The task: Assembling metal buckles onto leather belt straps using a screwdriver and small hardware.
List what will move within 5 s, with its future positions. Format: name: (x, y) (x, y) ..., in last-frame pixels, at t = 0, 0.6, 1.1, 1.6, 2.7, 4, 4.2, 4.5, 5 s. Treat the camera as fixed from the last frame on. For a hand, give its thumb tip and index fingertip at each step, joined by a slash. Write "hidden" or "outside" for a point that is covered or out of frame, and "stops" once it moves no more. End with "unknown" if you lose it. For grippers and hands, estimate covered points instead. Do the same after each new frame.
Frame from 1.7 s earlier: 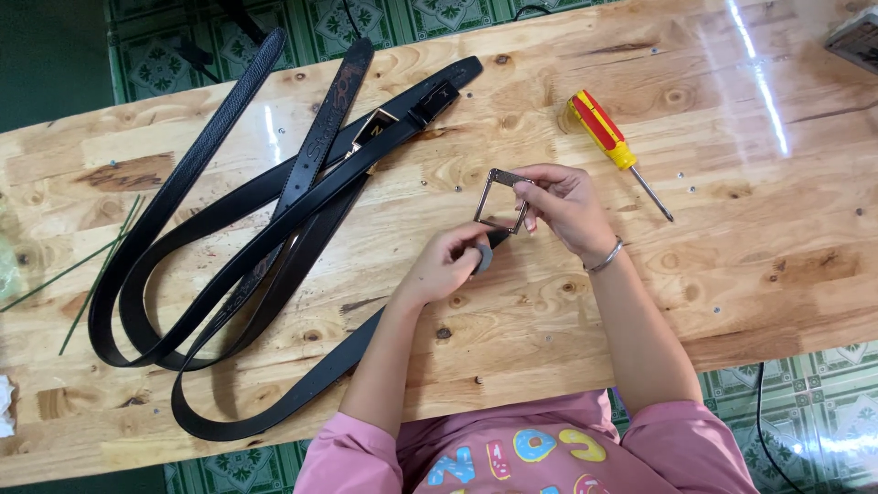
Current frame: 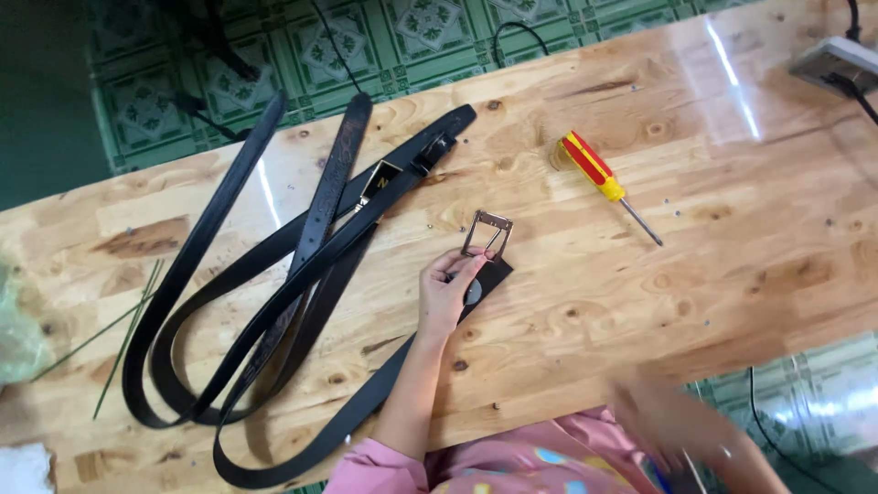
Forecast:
rectangular metal pin buckle: (487, 237) (494, 238) (495, 242) (483, 236) (500, 221) (486, 246) (493, 243) (494, 246) (494, 239)
small oval black leather tab: (472, 291) (476, 292) (477, 294) (472, 289) (452, 275) (466, 257) (480, 267) (478, 263) (476, 256)
left hand: (482, 260)/(482, 251) (488, 257)/(488, 246) (491, 259)/(490, 244) (481, 257)/(480, 245) (434, 248)/(446, 245) (466, 268)/(462, 243) (484, 284)/(476, 242) (487, 283)/(481, 249) (480, 275)/(478, 263)

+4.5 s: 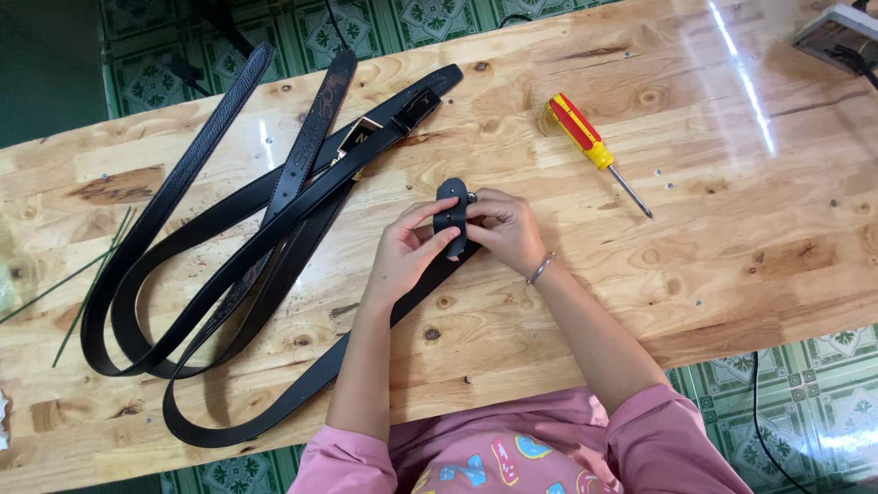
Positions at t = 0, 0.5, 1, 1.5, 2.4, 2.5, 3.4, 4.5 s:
rectangular metal pin buckle: (471, 200) (468, 189) (457, 186) (464, 183) (444, 209) (442, 207) (467, 202) hidden
small oval black leather tab: (451, 215) (448, 205) (446, 201) (459, 194) (453, 228) (451, 224) (444, 218) (473, 204)
left hand: (457, 232)/(453, 197) (450, 222)/(448, 211) (457, 220)/(460, 213) (460, 218)/(466, 210) (447, 212)/(448, 201) (444, 208)/(444, 196) (447, 210)/(447, 190) (433, 207)/(429, 191)
right hand: (459, 226)/(459, 219) (458, 216)/(470, 187) (477, 186)/(461, 171) (484, 182)/(474, 176) (448, 245)/(445, 194) (448, 238)/(442, 194) (456, 218)/(459, 185) (465, 221)/(464, 191)

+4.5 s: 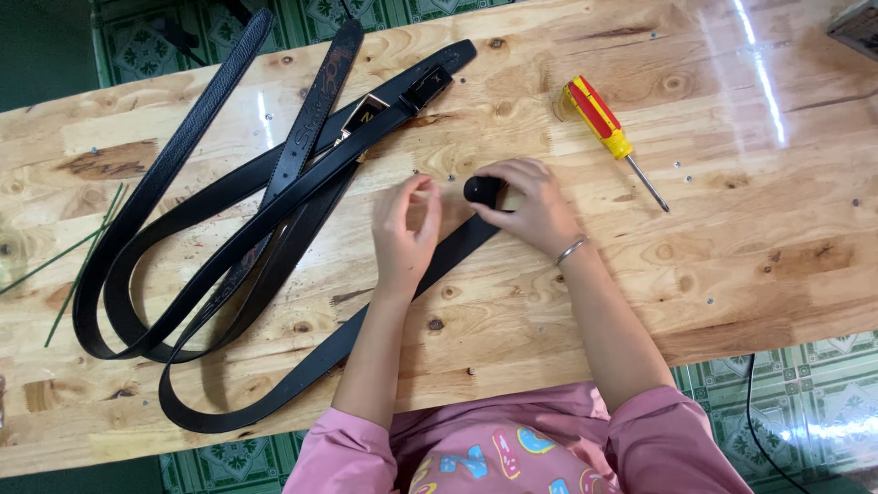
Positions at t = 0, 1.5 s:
left hand: (440, 193)/(437, 177) (454, 192)/(457, 181)
right hand: (474, 208)/(474, 177) (473, 196)/(493, 166)

